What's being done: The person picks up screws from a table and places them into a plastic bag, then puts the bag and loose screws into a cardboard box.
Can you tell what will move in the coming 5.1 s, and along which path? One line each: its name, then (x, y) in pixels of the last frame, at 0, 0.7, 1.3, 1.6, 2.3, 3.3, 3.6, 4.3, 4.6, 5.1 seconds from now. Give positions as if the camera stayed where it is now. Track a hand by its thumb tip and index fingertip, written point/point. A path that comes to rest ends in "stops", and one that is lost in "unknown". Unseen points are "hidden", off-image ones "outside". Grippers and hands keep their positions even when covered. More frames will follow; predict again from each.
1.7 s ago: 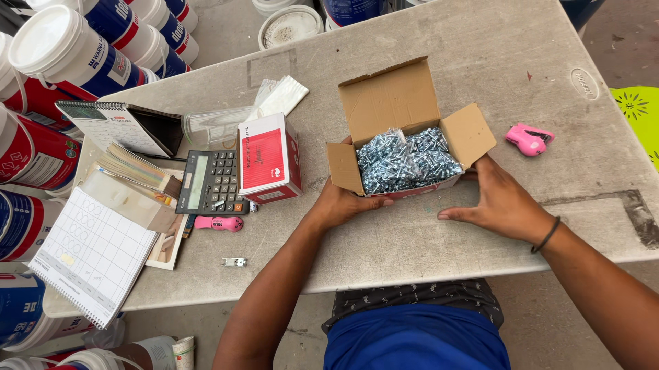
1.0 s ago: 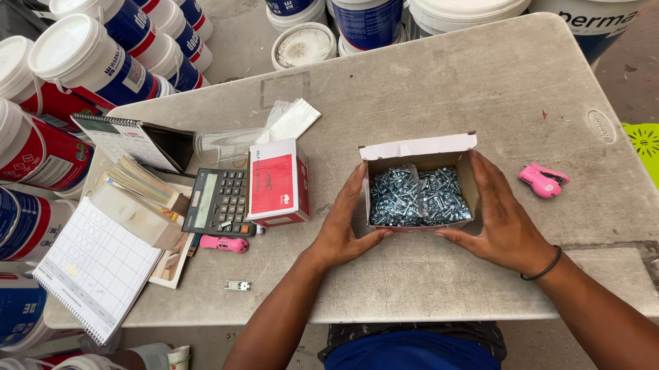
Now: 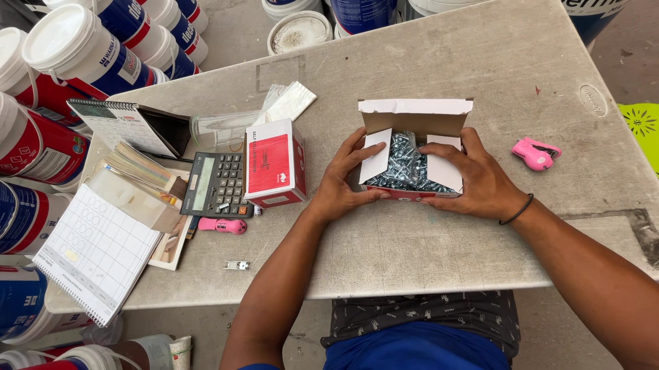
red and white cardboard box of screws with a plastic bag inside: (414, 158) (430, 133) (476, 73) (501, 51) stops
red and white cardboard box of loose screws: (274, 163) (274, 163) (274, 163) (274, 165) (315, 153) (401, 178) stops
left hand: (388, 197)/(380, 145) (366, 178)/(368, 152) (297, 178)/(294, 166) (283, 197)/(247, 167) (315, 197)/(294, 176) (370, 203)/(381, 154) (376, 208)/(381, 157) (376, 210)/(377, 146) (373, 207)/(374, 145) (374, 208)/(370, 152)
right hand: (426, 203)/(423, 148) (437, 181)/(440, 127) (472, 117)/(494, 58) (492, 95)/(524, 34) (339, 181)/(335, 121) (427, 180)/(411, 135) (421, 203)/(395, 154) (412, 199)/(396, 161) (411, 196)/(396, 161) (413, 202)/(390, 156)

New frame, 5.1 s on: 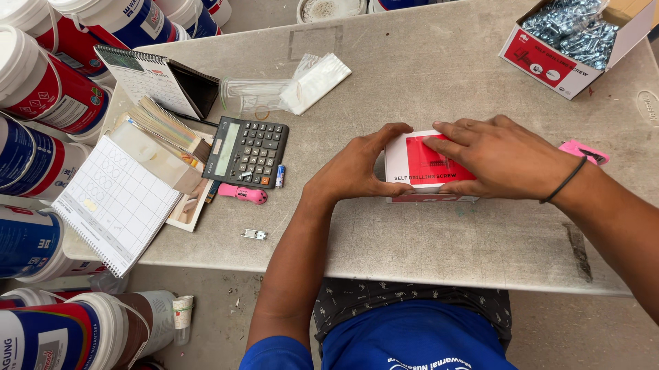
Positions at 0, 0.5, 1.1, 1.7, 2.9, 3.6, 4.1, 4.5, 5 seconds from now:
red and white cardboard box of loose screws: (431, 165) (432, 164) (434, 166) (442, 162) (434, 160) (460, 157) (520, 138) stops
left hand: (407, 193)/(410, 135) (412, 190)/(415, 131) (418, 185)/(406, 143) (419, 188)/(432, 150) (403, 133)/(397, 119) (420, 199)/(416, 127) (472, 178)/(493, 97) (503, 153)/(505, 104) (498, 151)/(500, 101)
right hand: (445, 192)/(427, 142) (445, 185)/(423, 142) (445, 186)/(420, 144) (474, 187)/(465, 131) (455, 177)/(448, 146) (501, 156)/(518, 134) (553, 127)/(551, 120) (501, 143)/(513, 104) (506, 152)/(511, 110)

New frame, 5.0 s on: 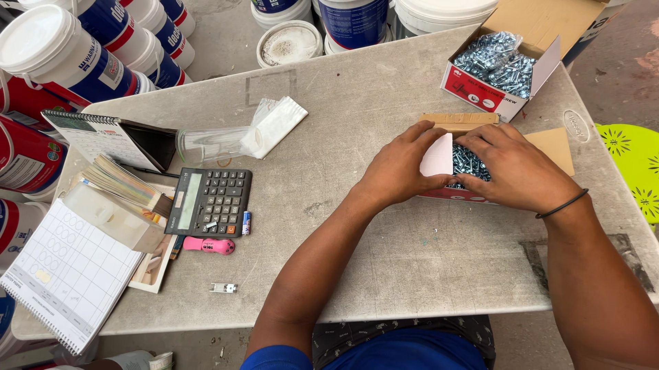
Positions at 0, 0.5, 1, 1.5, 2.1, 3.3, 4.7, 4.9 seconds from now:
left hand: (451, 181)/(446, 134) (428, 165)/(429, 127) (404, 158)/(412, 133) (403, 154)/(412, 132) (401, 158)/(417, 134) (400, 158)/(408, 140) (400, 157)/(414, 145) (403, 153)/(421, 139)
right hand: (458, 180)/(458, 140) (451, 184)/(447, 146) (444, 181)/(450, 144) (425, 194)/(439, 143) (427, 191)/(446, 153) (427, 190)/(443, 167) (441, 173)/(452, 165) (448, 167)/(454, 159)

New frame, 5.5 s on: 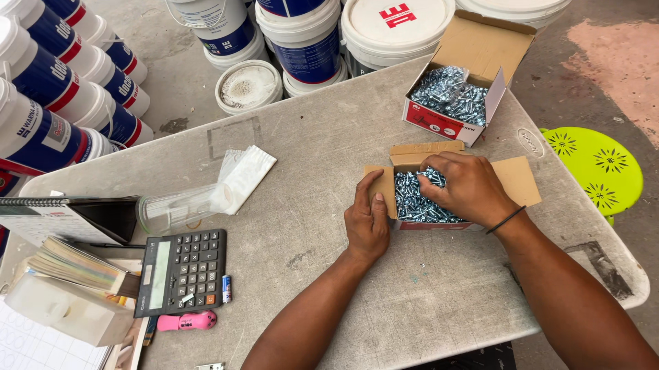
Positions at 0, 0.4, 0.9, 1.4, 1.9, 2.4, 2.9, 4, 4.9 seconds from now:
handful of silver screws: hidden (389, 217) (315, 262) stops
left hand: (373, 193)/(379, 167) (329, 219)/(330, 189) (305, 223)/(334, 208) (298, 218)/(332, 205) (283, 209)/(326, 194) (290, 209)/(325, 198) (292, 211)/(326, 199) (294, 210)/(327, 200) (298, 212)/(329, 199)
right hand: (420, 177)/(422, 170) (372, 219)/(370, 211) (306, 264)/(313, 251) (314, 254)/(302, 237) (333, 240)/(320, 236) (384, 212)/(384, 207) (386, 211)/(415, 184) (389, 214)/(411, 198) (404, 226)/(428, 216)

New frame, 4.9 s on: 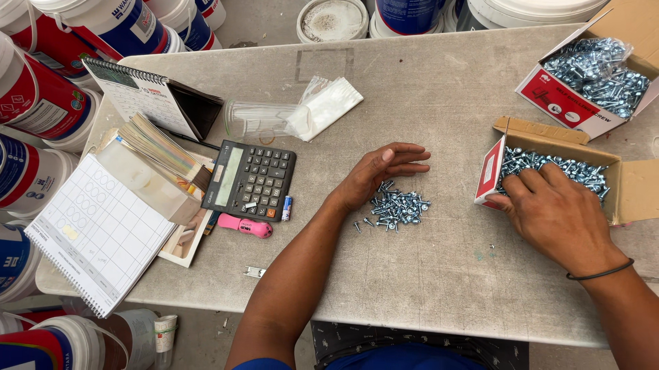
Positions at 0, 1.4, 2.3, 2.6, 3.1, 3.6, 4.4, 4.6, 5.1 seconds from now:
left hand: (392, 153)/(422, 150) (372, 140)/(424, 150) (382, 141)/(424, 144) (385, 140)/(424, 143) (396, 150)/(429, 148) (394, 148)/(430, 149) (396, 150)/(423, 160) (388, 141)/(416, 153) (394, 144)/(418, 152)
right hand: (490, 203)/(522, 199) (371, 178)/(383, 187) (429, 194)/(412, 184) (440, 170)/(422, 170) (434, 197)/(417, 196) (433, 187)/(431, 181) (435, 209)/(431, 200) (438, 189)/(437, 181) (425, 205)/(419, 198)

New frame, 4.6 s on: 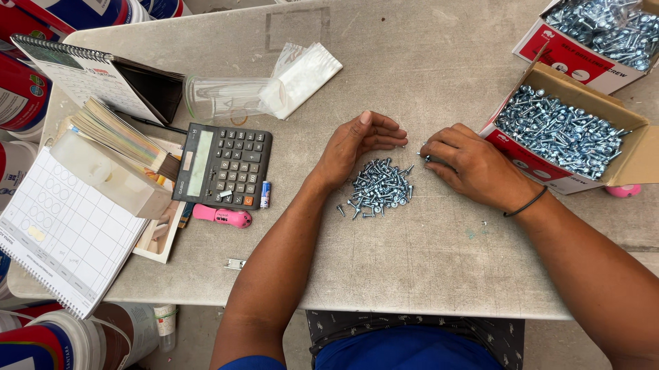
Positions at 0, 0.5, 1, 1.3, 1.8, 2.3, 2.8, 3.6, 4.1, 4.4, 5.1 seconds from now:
right hand: (424, 165)/(423, 156) (410, 184)/(403, 176) (415, 184)/(409, 182) (419, 146)/(416, 147) (403, 172)/(395, 168) (423, 141)/(418, 140) (405, 177)/(399, 179) (418, 193)/(416, 184) (422, 139)/(425, 134) (410, 175)/(407, 166) (417, 146)/(416, 138)

